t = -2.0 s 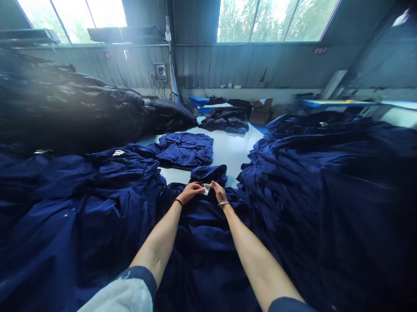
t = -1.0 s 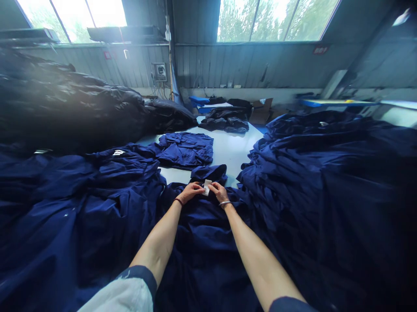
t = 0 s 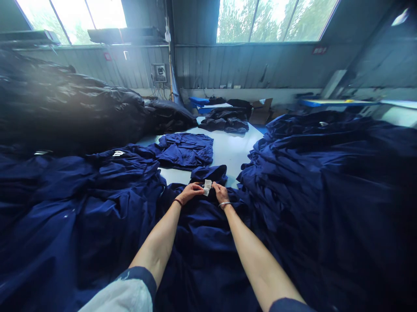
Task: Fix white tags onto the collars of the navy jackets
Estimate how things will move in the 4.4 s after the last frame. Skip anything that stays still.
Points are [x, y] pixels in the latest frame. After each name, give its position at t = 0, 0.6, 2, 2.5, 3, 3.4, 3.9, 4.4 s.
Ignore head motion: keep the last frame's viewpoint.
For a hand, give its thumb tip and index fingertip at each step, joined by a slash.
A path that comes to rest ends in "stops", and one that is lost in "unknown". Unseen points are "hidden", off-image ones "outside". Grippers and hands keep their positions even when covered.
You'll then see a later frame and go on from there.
left hand: [206, 193]/[205, 193] [205, 190]/[203, 195] [204, 187]/[206, 185] [202, 182]/[204, 190] [204, 187]/[204, 190] stops

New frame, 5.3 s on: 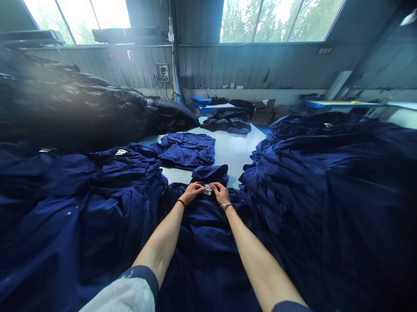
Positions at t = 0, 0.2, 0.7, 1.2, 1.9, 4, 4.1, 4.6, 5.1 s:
navy jacket: [207, 241] [207, 241] [207, 241] [207, 241] [208, 244] [201, 258] [194, 254] [128, 245] [76, 244]
white tag: [208, 189] [208, 189] [207, 188] [207, 190] [207, 190] [209, 168] [196, 157] [104, 138] [66, 140]
left hand: [206, 188]/[205, 193] [206, 188]/[204, 193] [204, 188]/[204, 191] [199, 199]/[195, 188] [195, 199]/[190, 182] [194, 182]/[197, 180] [180, 178]/[182, 172] [72, 161]/[67, 160] [17, 152]/[21, 141]
right hand: [211, 184]/[210, 186] [212, 184]/[210, 186] [217, 184]/[213, 183] [217, 190]/[218, 185] [214, 201]/[219, 187] [218, 185]/[217, 185] [206, 178]/[206, 177] [128, 163]/[131, 158] [62, 162]/[77, 155]

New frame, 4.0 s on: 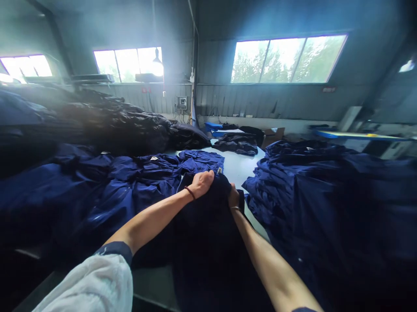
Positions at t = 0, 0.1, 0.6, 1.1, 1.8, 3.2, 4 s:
navy jacket: [210, 241] [206, 232] [168, 213] [132, 216] [154, 206] [129, 199] [129, 199]
white tag: [220, 172] [211, 162] [160, 144] [134, 144] [160, 155] stops
left hand: [209, 178]/[211, 178] [201, 173]/[202, 170] [146, 154]/[143, 153] [111, 148]/[114, 142] [150, 154]/[153, 150] unknown
right hand: [226, 186]/[225, 187] [217, 179]/[216, 179] [168, 161]/[169, 159] [130, 157]/[137, 154] [168, 162]/[168, 151] [213, 180]/[206, 171] [223, 169]/[221, 167]

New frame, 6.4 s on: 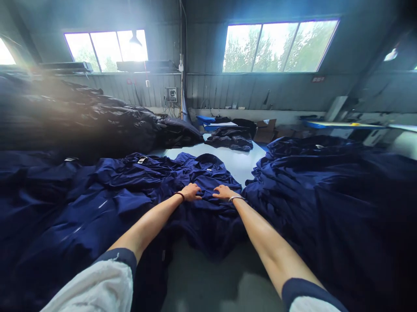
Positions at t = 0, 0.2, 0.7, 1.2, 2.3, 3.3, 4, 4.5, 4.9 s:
navy jacket: [205, 204] [206, 204] [209, 221] [214, 240] stops
white tag: hidden hidden hidden hidden [215, 192] [215, 201] [214, 198] [213, 203] [213, 204]
left hand: [201, 198]/[202, 191] [201, 197]/[200, 185] [204, 214]/[200, 199] [206, 227]/[201, 215] [205, 200]/[210, 195] [211, 200]/[213, 198] [210, 197]/[212, 196] [212, 196]/[210, 196] [212, 194]/[209, 195]
right hand: [213, 196]/[214, 192] [212, 193]/[213, 186] [217, 208]/[218, 200] unknown

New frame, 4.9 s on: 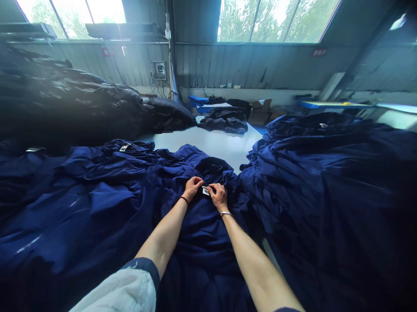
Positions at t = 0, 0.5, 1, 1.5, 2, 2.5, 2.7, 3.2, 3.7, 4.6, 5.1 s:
navy jacket: [203, 237] [203, 237] [203, 237] [203, 237] [203, 237] [203, 237] [203, 237] [203, 237] [204, 238] [203, 249] [192, 290]
white tag: [206, 191] [208, 189] [208, 187] [207, 188] [205, 188] [208, 186] [209, 182] [210, 184] [208, 182] hidden hidden
left hand: [204, 181]/[202, 181] [206, 184]/[206, 187] [206, 185]/[206, 187] [206, 185]/[206, 188] [205, 183]/[205, 189] [204, 182]/[205, 188] [202, 179]/[206, 184] [206, 187]/[205, 180] [194, 200]/[193, 177] [194, 192]/[198, 188] [187, 180]/[188, 175]
right hand: [208, 186]/[208, 186] [212, 184]/[211, 188] [213, 184]/[211, 187] [213, 183]/[211, 188] [208, 186]/[210, 187] [213, 184]/[211, 188] [216, 183]/[212, 186] [213, 184]/[216, 180] [213, 198]/[222, 183] [219, 194]/[213, 191] [207, 183]/[205, 178]

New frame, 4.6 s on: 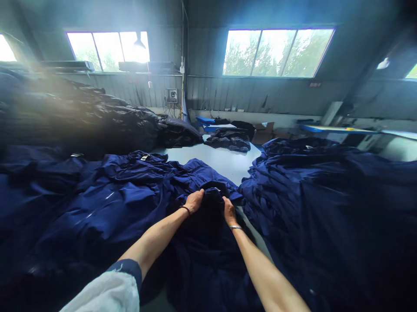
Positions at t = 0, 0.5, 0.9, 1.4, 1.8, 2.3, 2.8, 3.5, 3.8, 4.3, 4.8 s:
navy jacket: [208, 243] [205, 249] [178, 238] [87, 229] [65, 239] [113, 207] [126, 206] [133, 205] [132, 208] [127, 196] [127, 196]
navy jacket: [199, 173] [199, 173] [199, 173] [199, 173] [199, 173] [199, 173] [199, 173] [199, 173] [200, 185] [204, 187] [212, 186]
white tag: hidden hidden hidden hidden hidden [139, 139] [147, 155] stops
left hand: [201, 198]/[204, 196] [197, 184]/[198, 181] [179, 162]/[177, 163] [98, 135]/[93, 137] [50, 132]/[58, 127] [114, 141]/[121, 136] [129, 163]/[133, 154] [129, 167]/[135, 161] [141, 161]/[143, 157] [186, 176]/[190, 172] [201, 195]/[199, 188]
right hand: [223, 203]/[218, 200] [213, 189]/[212, 185] [189, 162]/[192, 156] [121, 145]/[127, 140] [75, 151]/[82, 151] [136, 150]/[139, 139] [145, 172]/[151, 154] [154, 166]/[157, 160] [182, 177]/[185, 173] [187, 195]/[189, 188] [212, 188]/[215, 192]

